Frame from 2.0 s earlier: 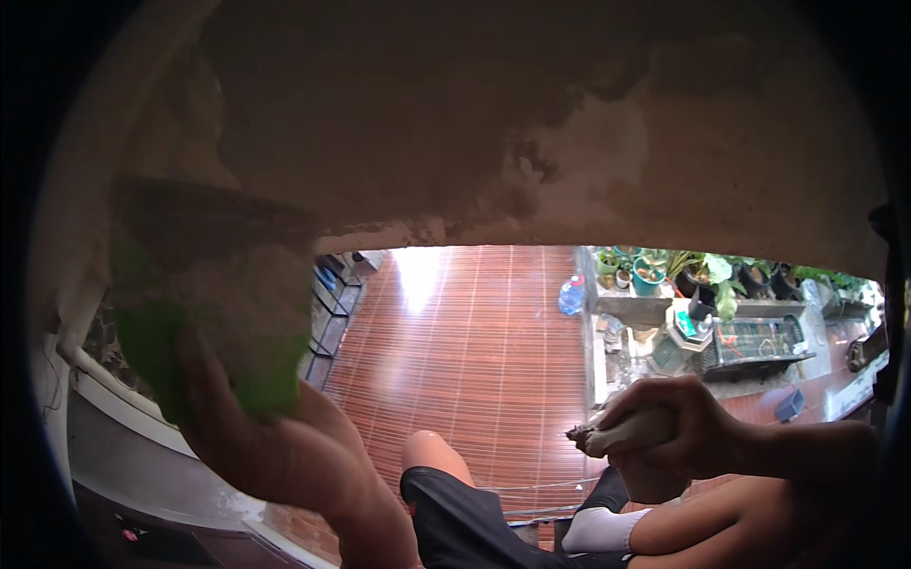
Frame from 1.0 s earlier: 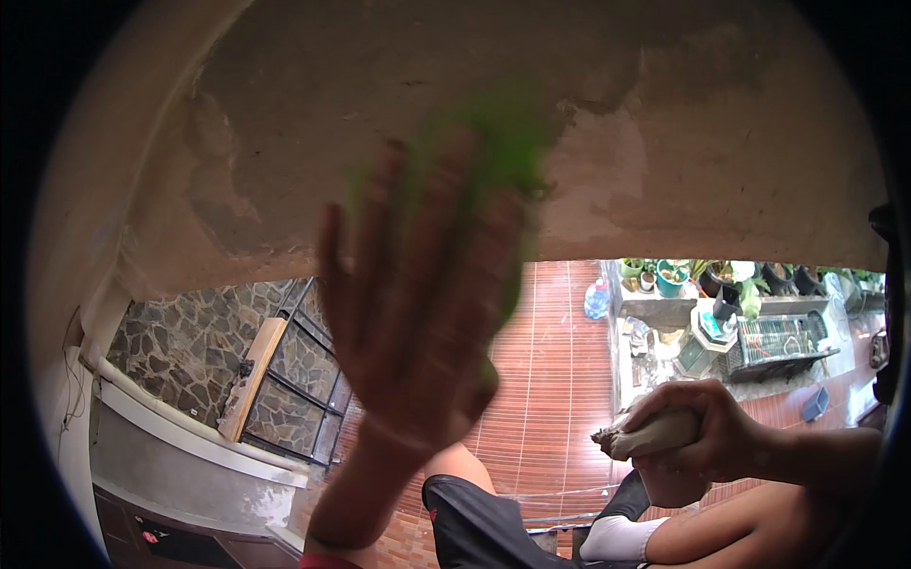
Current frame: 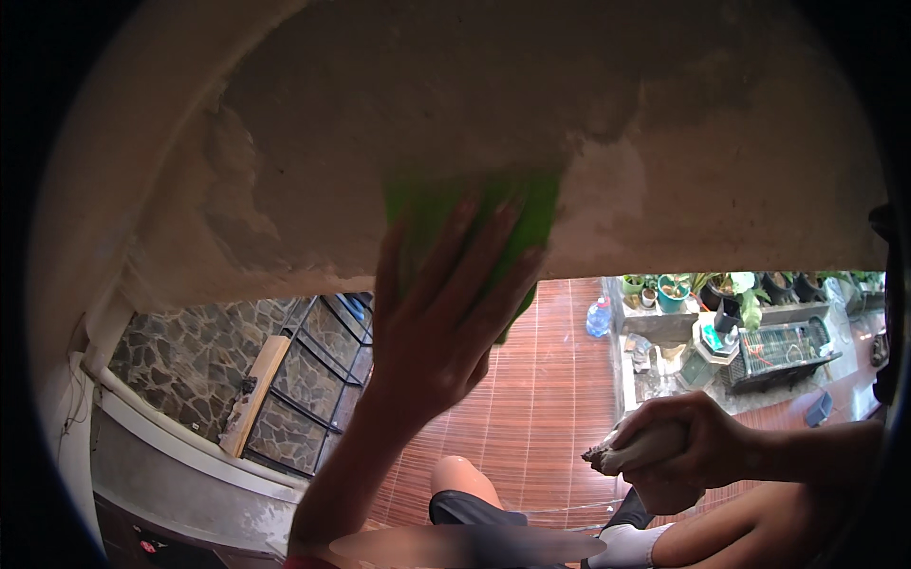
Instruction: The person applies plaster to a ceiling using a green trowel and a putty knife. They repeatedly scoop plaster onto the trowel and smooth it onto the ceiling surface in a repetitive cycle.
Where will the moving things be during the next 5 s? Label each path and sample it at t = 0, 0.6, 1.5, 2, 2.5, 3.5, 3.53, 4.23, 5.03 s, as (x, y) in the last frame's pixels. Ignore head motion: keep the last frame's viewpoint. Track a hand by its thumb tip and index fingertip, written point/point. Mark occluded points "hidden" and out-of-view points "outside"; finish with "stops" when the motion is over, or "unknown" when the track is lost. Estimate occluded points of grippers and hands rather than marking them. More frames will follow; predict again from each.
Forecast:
green plastic trowel: (470, 235) (530, 490) (540, 510) (529, 453) (507, 456) (533, 466) (534, 466) (566, 505) (550, 499)
plastic bag of plaster: (648, 452) (667, 444) (650, 502) (628, 442) (613, 507) (615, 510) (615, 510) (611, 490) (611, 490)
left hand: (493, 306)/(524, 253) (458, 474)/(492, 456) (482, 498)/(511, 480) (471, 480)/(503, 453) (470, 474)/(491, 457) (495, 480)/(518, 464) (495, 481)/(518, 465) (503, 496)/(531, 488) (487, 496)/(510, 480)
right hand: (628, 484)/(614, 447) (676, 464)/(649, 423) (678, 503)/(613, 457) (645, 420)/(617, 403) (610, 510)/(603, 495) (629, 495)/(628, 481) (631, 495)/(630, 481) (646, 468)/(636, 453) (601, 490)/(582, 463)

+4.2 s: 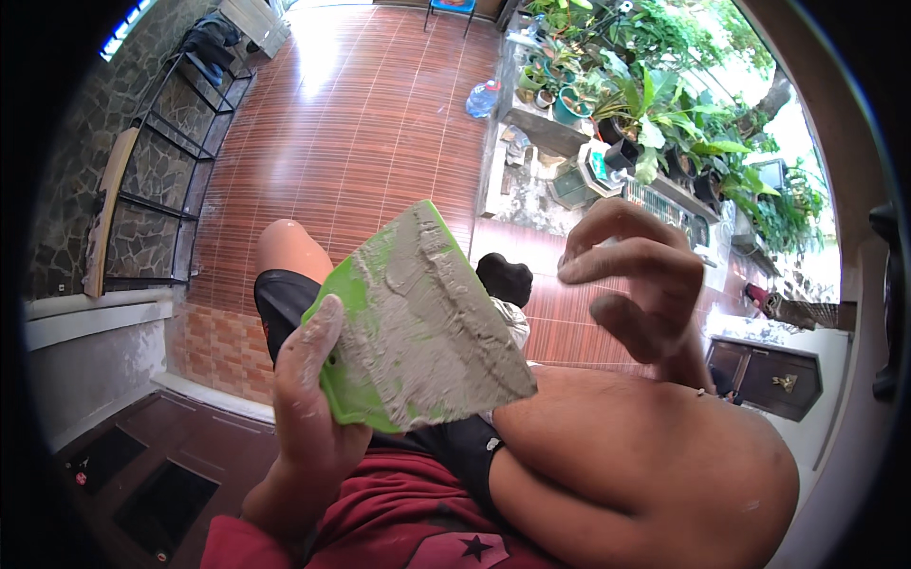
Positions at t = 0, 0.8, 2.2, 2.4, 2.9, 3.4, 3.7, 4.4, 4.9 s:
green plastic trowel: (420, 327) (390, 321) (386, 326) (384, 322) (325, 303) hidden hidden hidden hidden
left hand: (309, 304)/(361, 287) (275, 311)/(319, 275) (277, 311)/(324, 291) (273, 315)/(318, 290) (239, 331)/(270, 278) unknown
right hand: (587, 305)/(565, 265) (514, 348)/(467, 262) (516, 433)/(467, 356) (513, 347)/(509, 286) (484, 236)/(488, 226) (447, 343)/(444, 318) (448, 339)/(446, 315) (452, 330)/(450, 310) (450, 324)/(449, 308)

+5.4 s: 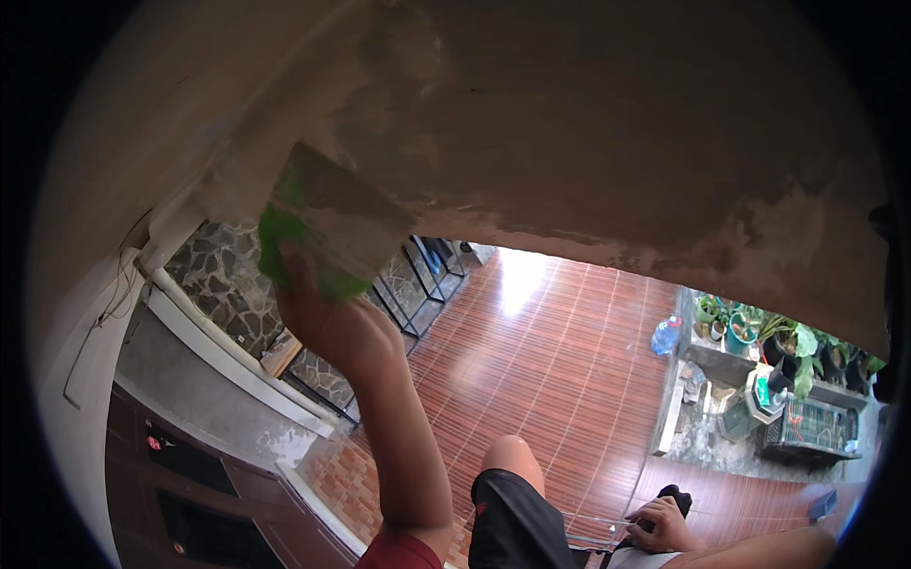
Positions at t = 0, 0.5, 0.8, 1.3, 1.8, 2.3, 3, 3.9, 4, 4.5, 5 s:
green plastic trowel: (330, 225) (422, 120) (458, 131) (323, 210) (414, 131) (399, 240) (793, 253) (777, 248) (774, 247) (739, 291) (788, 250)
left hand: (298, 249)/(293, 225) (474, 126)/(423, 96) (472, 158)/(434, 125) (343, 217)/(305, 207) (448, 144)/(409, 120) (414, 263)/(374, 237) (798, 332)/(834, 303) (780, 316)/(821, 288) (773, 314)/(818, 285) (744, 361)/(774, 333) (788, 339)/(827, 312)
right hand: (630, 531)/(631, 523) (629, 533)/(630, 525) (632, 528)/(632, 521) (631, 529)/(632, 524) (632, 530)/(631, 524) (629, 529)/(631, 524) (646, 541)/(647, 535) (662, 555)/(660, 547) (652, 549)/(651, 542) (662, 559)/(660, 551) (672, 555)/(670, 545)

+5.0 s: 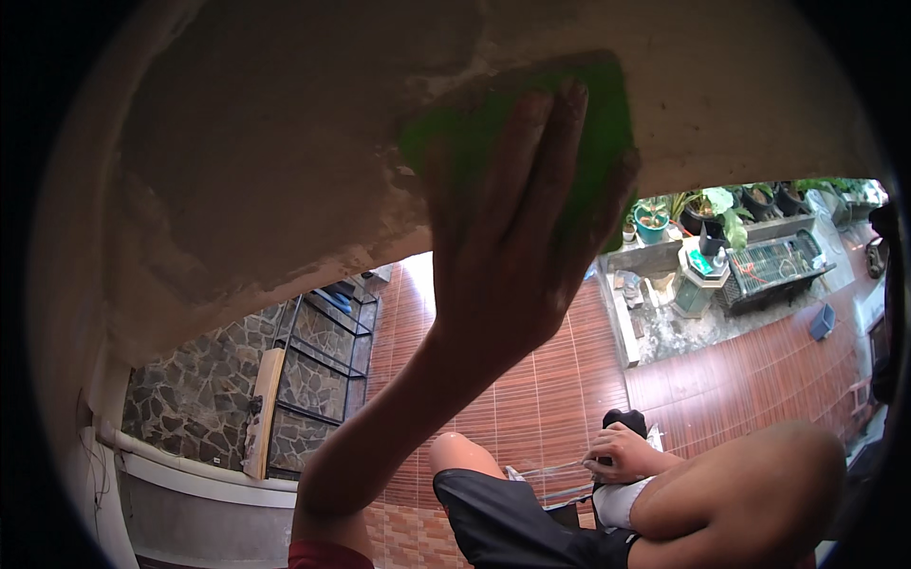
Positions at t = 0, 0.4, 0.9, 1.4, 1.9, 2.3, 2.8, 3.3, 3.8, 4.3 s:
green plastic trowel: (520, 142) (525, 169) (526, 194) (525, 273) (498, 142) (510, 181) (504, 312) (460, 413) (528, 442) (518, 446)
plastic bag of plaster: hidden hidden hidden hidden hidden hidden hidden (595, 473) (584, 465) (569, 471)
left hand: (589, 234)/(622, 174) (572, 236)/(605, 192) (574, 259)/(598, 216) (565, 328)/(595, 295) (535, 207)/(593, 163) (545, 244)/(589, 206) (524, 373)/(527, 319) (411, 435)/(418, 405) (490, 445)/(506, 434) (480, 452)/(498, 438)
right hand: (634, 486)/(627, 477) (616, 491)/(608, 482) (619, 494)/(609, 485) (642, 489)/(631, 480) (636, 489)/(623, 479) (657, 498)/(643, 488) (662, 535)/(643, 519) (644, 560)/(638, 549) (617, 536)/(628, 532) (594, 542)/(612, 533)

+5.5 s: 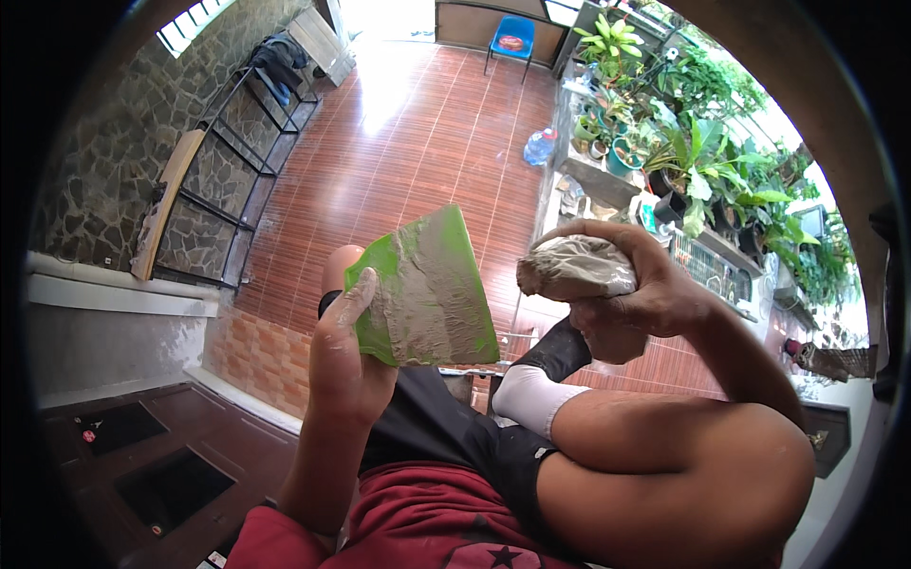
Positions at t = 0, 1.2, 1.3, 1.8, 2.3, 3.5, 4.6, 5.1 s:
green plastic trowel: (424, 292) (444, 316) (444, 318) (434, 328) (433, 340) (455, 360) (451, 346) (448, 347)
plastic bag of plaster: (587, 284) (558, 344) (558, 341) (558, 335) (570, 330) (564, 293) (563, 280) (556, 308)
left hand: (362, 274)/(380, 262) (385, 286)/(417, 274) (386, 287)/(416, 277) (378, 299)/(407, 283) (386, 317)/(412, 289) (403, 319)/(436, 304) (393, 310)/(455, 293) (393, 311)/(454, 301)
right hand: (563, 315)/(552, 277) (554, 379)/(529, 356) (553, 376)/(530, 353) (536, 360)/(536, 336) (537, 349)/(548, 318) (530, 313)/(535, 262) (555, 310)/(532, 292) (555, 331)/(528, 361)

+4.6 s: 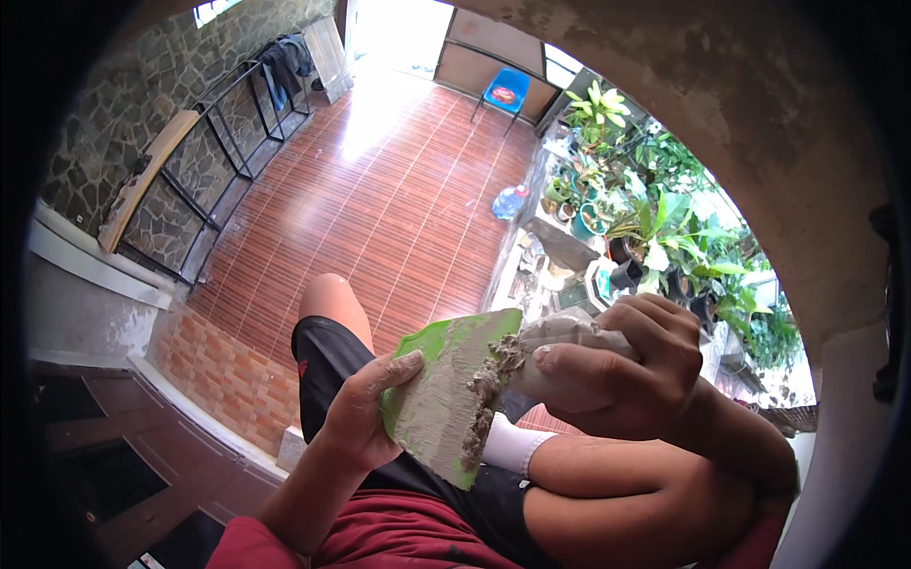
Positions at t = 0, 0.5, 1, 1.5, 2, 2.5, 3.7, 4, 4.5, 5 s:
plastic bag of plaster: (569, 353) (561, 372) (574, 376) (592, 358) (608, 337) (621, 330) (586, 351) stops
left hand: (406, 355)/(456, 346) (404, 355)/(457, 353) (410, 359)/(466, 355) (412, 359)/(459, 364) (409, 366)/(469, 363) (398, 364)/(459, 353) unknown
right hand: (556, 372)/(552, 361) (558, 388)/(539, 409) (575, 393)/(554, 408) (572, 384)/(577, 379) (572, 377)/(607, 299) (586, 369)/(615, 266) (576, 344)/(562, 297) stops

